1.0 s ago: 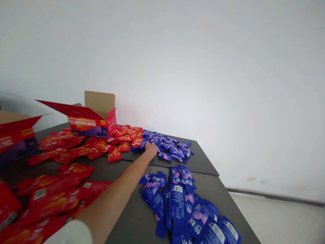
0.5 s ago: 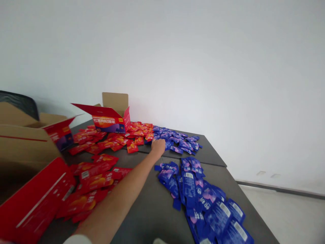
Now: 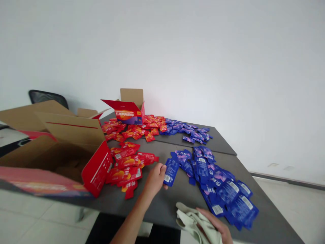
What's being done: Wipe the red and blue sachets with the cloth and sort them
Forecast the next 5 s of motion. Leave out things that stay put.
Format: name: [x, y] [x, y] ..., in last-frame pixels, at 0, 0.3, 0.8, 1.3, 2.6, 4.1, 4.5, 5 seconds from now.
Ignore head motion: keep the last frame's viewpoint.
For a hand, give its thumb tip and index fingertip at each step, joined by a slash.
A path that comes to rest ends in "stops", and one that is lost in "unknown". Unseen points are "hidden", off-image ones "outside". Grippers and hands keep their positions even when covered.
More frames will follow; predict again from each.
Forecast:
off-white cloth: hidden [199, 229] [197, 215] [161, 191] [164, 176] [161, 183] [159, 201] [160, 199]
blue sachet: [171, 171] [161, 187] [161, 189] hidden [161, 191] [159, 195] [162, 180] [162, 181]
left hand: [165, 166]/[167, 172] [156, 181]/[157, 176] [161, 221]/[168, 207] [163, 229]/[165, 213] [160, 221]/[164, 210] [160, 221]/[164, 211] [159, 220]/[161, 217] [159, 221]/[162, 215]

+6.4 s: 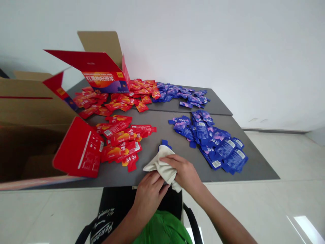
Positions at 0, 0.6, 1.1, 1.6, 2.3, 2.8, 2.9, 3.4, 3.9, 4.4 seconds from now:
off-white cloth: [163, 166] [191, 162] [198, 174] [198, 174] [164, 169] [161, 173] [164, 168] stops
blue sachet: [165, 145] [167, 157] [166, 158] [172, 157] [175, 153] [174, 154] [175, 152] stops
left hand: [166, 182]/[168, 178] [168, 157]/[167, 149] [168, 147]/[166, 139] [165, 164]/[171, 163] [163, 185]/[168, 179] [163, 184]/[167, 182] stops
right hand: [170, 167]/[160, 159] [194, 160]/[193, 149] [200, 173]/[199, 164] [200, 173]/[198, 163] [172, 168]/[162, 160] [171, 171]/[161, 162] [172, 168]/[161, 161] stops

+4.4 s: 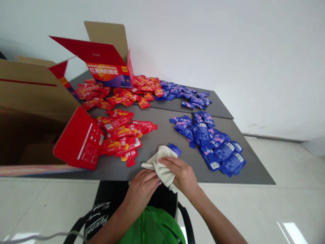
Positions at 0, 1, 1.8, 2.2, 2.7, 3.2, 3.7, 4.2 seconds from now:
off-white cloth: [162, 166] [163, 165] [177, 151] [174, 151] [170, 159] [199, 168] [199, 173] [205, 188]
blue sachet: [174, 150] [175, 150] [167, 161] [166, 162] [163, 166] [171, 158] [171, 159] [182, 143]
left hand: [161, 180]/[164, 177] [160, 179]/[164, 177] [161, 179]/[165, 176] [161, 179]/[165, 176] [161, 179]/[165, 176] [167, 167]/[164, 151] [172, 164]/[166, 162] [183, 141]/[179, 150]
right hand: [171, 166]/[162, 158] [171, 166]/[162, 158] [181, 153]/[175, 143] [179, 154]/[172, 145] [175, 162]/[168, 152] [200, 166]/[203, 157] [201, 171]/[202, 161] [204, 184]/[199, 174]

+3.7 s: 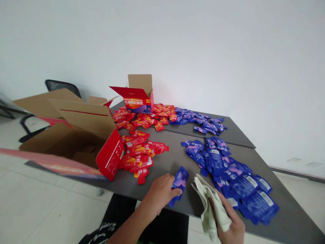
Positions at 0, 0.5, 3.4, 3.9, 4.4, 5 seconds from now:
off-white cloth: [211, 207] [214, 226] hidden hidden hidden [216, 235]
blue sachet: [179, 184] [189, 167] [226, 163] stops
red sachet: hidden hidden hidden hidden [193, 161] [175, 175]
left hand: [180, 190]/[174, 186] [190, 164]/[187, 174] [179, 119]/[176, 117] [179, 110]/[176, 109] [181, 149]/[179, 152] [167, 184]/[165, 185]
right hand: [212, 205]/[214, 193] [213, 220]/[207, 206] unknown

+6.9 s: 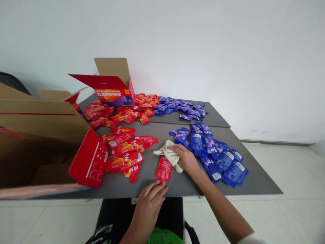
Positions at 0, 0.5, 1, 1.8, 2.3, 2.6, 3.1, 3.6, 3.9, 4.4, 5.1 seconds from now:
off-white cloth: [170, 154] [168, 158] [167, 161] [165, 175] [168, 162] [164, 164] [192, 170] [200, 178] [202, 178] [203, 179] [165, 186]
red sachet: [164, 169] [163, 171] [163, 172] [168, 158] [162, 172] [161, 174] [166, 165] [163, 176] [166, 168] [168, 171] [166, 163]
left hand: [160, 194]/[169, 187] [161, 195]/[169, 188] [162, 195]/[169, 188] [162, 195]/[169, 190] [161, 195]/[169, 188] [162, 195]/[169, 188] [168, 172]/[167, 165] [172, 163]/[169, 151] [178, 155]/[175, 153] [182, 197]/[177, 193] [169, 201]/[172, 199]
right hand: [174, 158]/[166, 151] [173, 162]/[165, 154] [171, 164]/[163, 157] [172, 172]/[162, 165] [173, 163]/[164, 155] [169, 166]/[160, 159] [193, 167]/[192, 158] [201, 176]/[202, 167] [202, 176]/[203, 167] [203, 176]/[205, 167] [172, 182]/[160, 179]

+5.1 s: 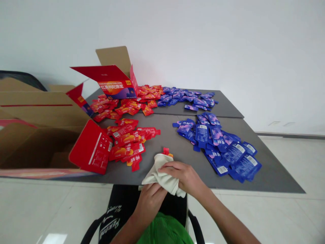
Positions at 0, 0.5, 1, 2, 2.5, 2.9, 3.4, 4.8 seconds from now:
off-white cloth: [164, 176] [162, 177] [160, 177] [170, 156] [167, 150] [164, 168] [164, 178] [202, 192]
red sachet: [167, 154] [166, 155] [166, 155] [165, 169] [165, 167] [162, 177] [166, 154] [168, 163]
left hand: [168, 190]/[172, 189] [166, 191]/[171, 189] [166, 190]/[170, 190] [165, 190]/[171, 185] [165, 190]/[171, 185] [165, 190]/[171, 186] [163, 189]/[169, 191] [175, 151]/[169, 152]
right hand: [171, 172]/[159, 168] [172, 173]/[158, 169] [170, 172]/[155, 168] [176, 155]/[165, 147] [173, 152]/[163, 144] [170, 171]/[159, 165] [173, 176]/[160, 169] [200, 190]/[196, 178]

